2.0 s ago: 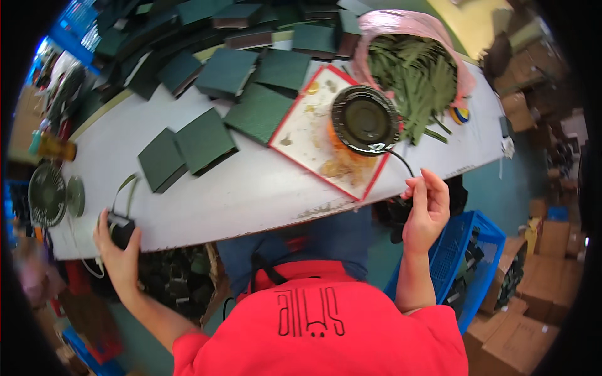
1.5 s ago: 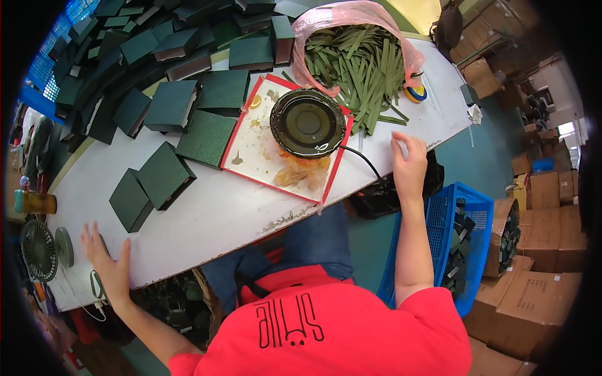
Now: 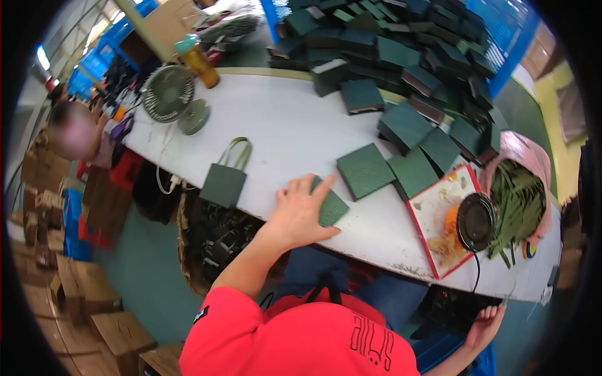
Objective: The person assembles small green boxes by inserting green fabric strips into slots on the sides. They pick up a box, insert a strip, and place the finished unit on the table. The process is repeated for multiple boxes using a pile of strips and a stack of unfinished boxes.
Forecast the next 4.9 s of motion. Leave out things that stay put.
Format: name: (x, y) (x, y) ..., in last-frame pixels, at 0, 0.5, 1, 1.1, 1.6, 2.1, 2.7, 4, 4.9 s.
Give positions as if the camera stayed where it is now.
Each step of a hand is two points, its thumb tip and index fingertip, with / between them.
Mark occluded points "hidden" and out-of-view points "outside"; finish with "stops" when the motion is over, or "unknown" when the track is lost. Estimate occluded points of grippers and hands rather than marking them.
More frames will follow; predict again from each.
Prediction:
small green box: (325, 203) (371, 308) (356, 322) (357, 320) (361, 311) (371, 315) (377, 312) (381, 316) (378, 318)
green fabric strip: hidden (457, 315) (412, 271) (408, 268) (416, 254) (422, 261) (429, 268) (428, 280) (423, 286)
left hand: (331, 229)/(330, 176) (344, 330)/(410, 275) (313, 342)/(407, 299) (312, 339)/(408, 298) (309, 336)/(405, 283) (324, 340)/(411, 293) (351, 338)/(415, 300) (358, 338)/(415, 307) (358, 341)/(411, 308)
right hand: (504, 306)/(499, 308) (462, 332)/(462, 327) (418, 291)/(417, 292) (415, 288)/(415, 289) (417, 284)/(416, 274) (469, 290)/(462, 294) (428, 286)/(427, 282) (435, 290)/(432, 294) (429, 292)/(421, 278)

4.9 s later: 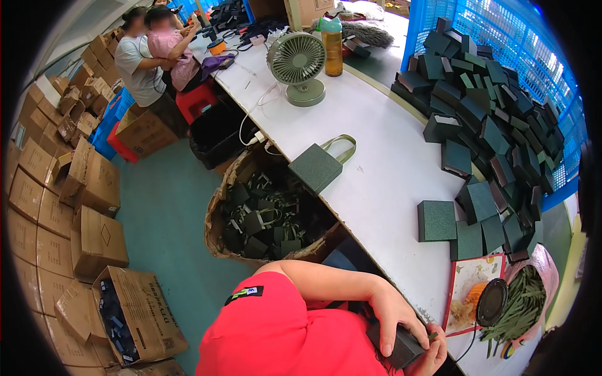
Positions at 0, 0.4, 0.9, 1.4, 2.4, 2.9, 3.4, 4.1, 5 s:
small green box: (397, 345) (396, 339) (401, 342) (419, 280) (421, 283) (432, 294) (432, 309) (427, 314) (431, 296)
green fabric strip: (433, 336) (421, 324) (425, 333) (474, 342) (475, 327) (468, 341) (417, 331) hidden (431, 324)
left hand: (379, 356)/(422, 348) (374, 348)/(425, 334) (377, 352)/(424, 339) (394, 293)/(438, 279) (400, 295)/(441, 278) (407, 310)/(455, 279) (407, 323)/(461, 295) (404, 320)/(454, 310) (408, 309)/(457, 285)
right hand: (436, 342)/(433, 329) (435, 336)/(427, 327) (428, 337)/(427, 333) (473, 342)/(472, 337) (475, 328)/(469, 332) (466, 340)/(464, 342) (420, 333)/(418, 338) (407, 331)/(400, 334) (455, 351)/(457, 349)

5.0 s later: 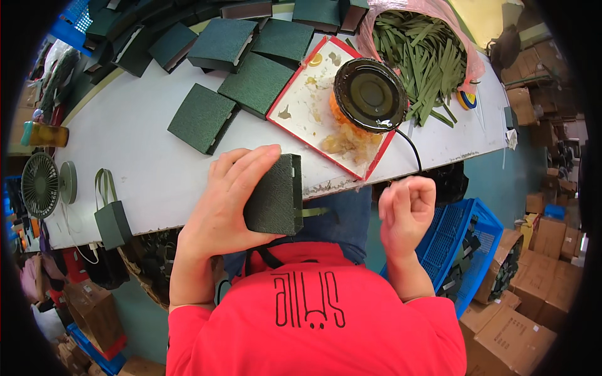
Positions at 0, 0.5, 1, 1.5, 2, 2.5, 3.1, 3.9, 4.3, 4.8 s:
small green box: (273, 195) (291, 210) (264, 203) (288, 219) (285, 215) (287, 212) (291, 213) (292, 211) (289, 212) (292, 222)
green fabric strip: (315, 212) (340, 217) (318, 210) (349, 216) (367, 200) (362, 181) (351, 187) (353, 191) (341, 219) (329, 246)
left hand: (276, 227)/(279, 153) (290, 238)/(300, 170) (269, 234)/(263, 161) (286, 247)/(296, 181) (279, 244)/(292, 178) (283, 242)/(293, 173) (295, 246)/(300, 180) (288, 241)/(300, 174) (289, 244)/(301, 171) (291, 255)/(309, 174)
right hand: (393, 191)/(393, 186) (346, 216)/(336, 211) (409, 194)/(401, 207) (387, 200)/(375, 191) (420, 178)/(408, 169) (420, 156)/(409, 143) (392, 141)/(378, 148) (393, 133)/(390, 149) (372, 176)/(367, 189) (321, 203)/(329, 217)

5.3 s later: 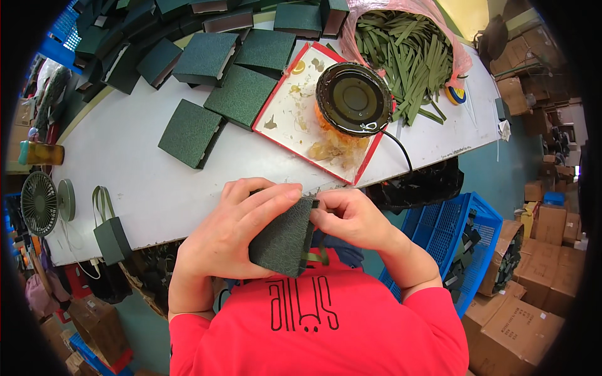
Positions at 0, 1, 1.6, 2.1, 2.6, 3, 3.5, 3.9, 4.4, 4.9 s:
small green box: (281, 235) (281, 228) (283, 223) (277, 220) (228, 197) (226, 190) stops
green fabric strip: (322, 254) (325, 226) (321, 200) (324, 212) (266, 147) (248, 133) stops
left hand: (283, 265)/(299, 195) (278, 255)/(295, 193) (278, 245)/(300, 199) (274, 245)/(291, 192) (233, 218)/(220, 167) (210, 188)/(196, 158) (337, 241)/(357, 226) (332, 241)/(348, 231) (309, 241)/(307, 245) (341, 253)/(357, 236)
right hand: (309, 216)/(323, 228) (338, 190)/(327, 193) (315, 211)/(323, 221) (340, 204)/(333, 199) (439, 159)/(426, 170) (410, 173)/(417, 166) (349, 237)/(365, 219) (339, 237)/(349, 231) (454, 126)/(455, 122) (452, 101)/(471, 92)

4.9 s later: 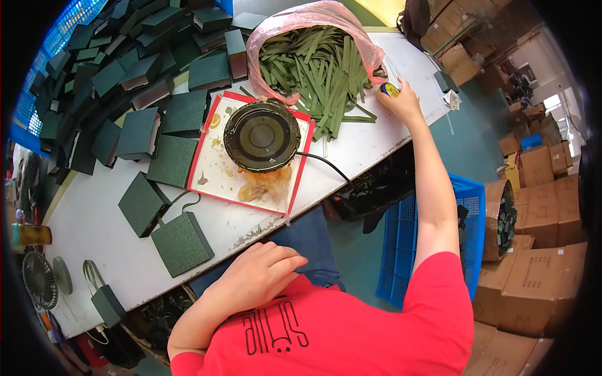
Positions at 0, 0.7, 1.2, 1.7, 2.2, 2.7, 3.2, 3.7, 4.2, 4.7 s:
small yellow jar: (388, 95) (283, 231) (264, 243) (277, 250) (272, 246) (290, 247) (285, 258) (278, 260) (284, 254) (390, 124)
blue jar lid with yellow label: (390, 90) (295, 229) (316, 214) (305, 226) (321, 222) (299, 244) (296, 257) (287, 257) (293, 252) (396, 121)
left hand: (294, 279)/(303, 260) (285, 249)/(281, 208) (232, 217)/(276, 221) (265, 253)/(278, 219) (244, 232)/(272, 216) (264, 227)/(300, 225) (265, 222)/(299, 225) (269, 235)/(284, 214) (277, 230)/(293, 218) (301, 256)/(305, 231)
right hand: (381, 95)/(399, 77) (283, 256)/(295, 208) (314, 240)/(305, 206) (292, 236)/(293, 206) (356, 200)/(306, 185) (298, 293)/(281, 228) (294, 300)/(265, 259) (274, 284)/(259, 250) (286, 288)/(265, 258) (383, 116)/(391, 104)

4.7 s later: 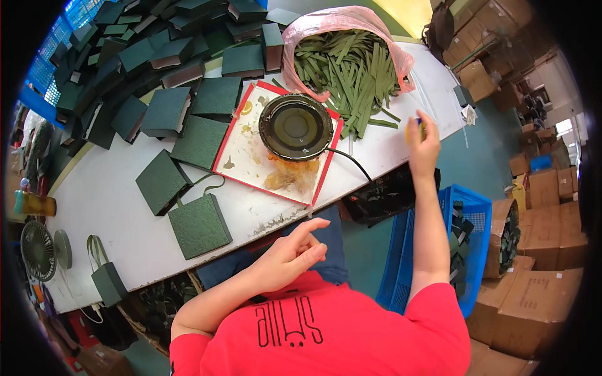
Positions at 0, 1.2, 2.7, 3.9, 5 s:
small green box: (199, 227) (204, 226) (208, 209) (198, 218) (198, 218)
green fabric strip: (214, 174) (204, 183) hidden (192, 220) (192, 220)
left hand: (323, 247)/(326, 224) (211, 215)/(193, 195) (245, 239)/(242, 199) (286, 254)/(282, 245) (306, 261)/(311, 254)
right hand: (408, 123)/(416, 113) (330, 220)/(325, 224) (306, 237)/(307, 231) (320, 240)/(312, 246) (307, 258)/(307, 256)

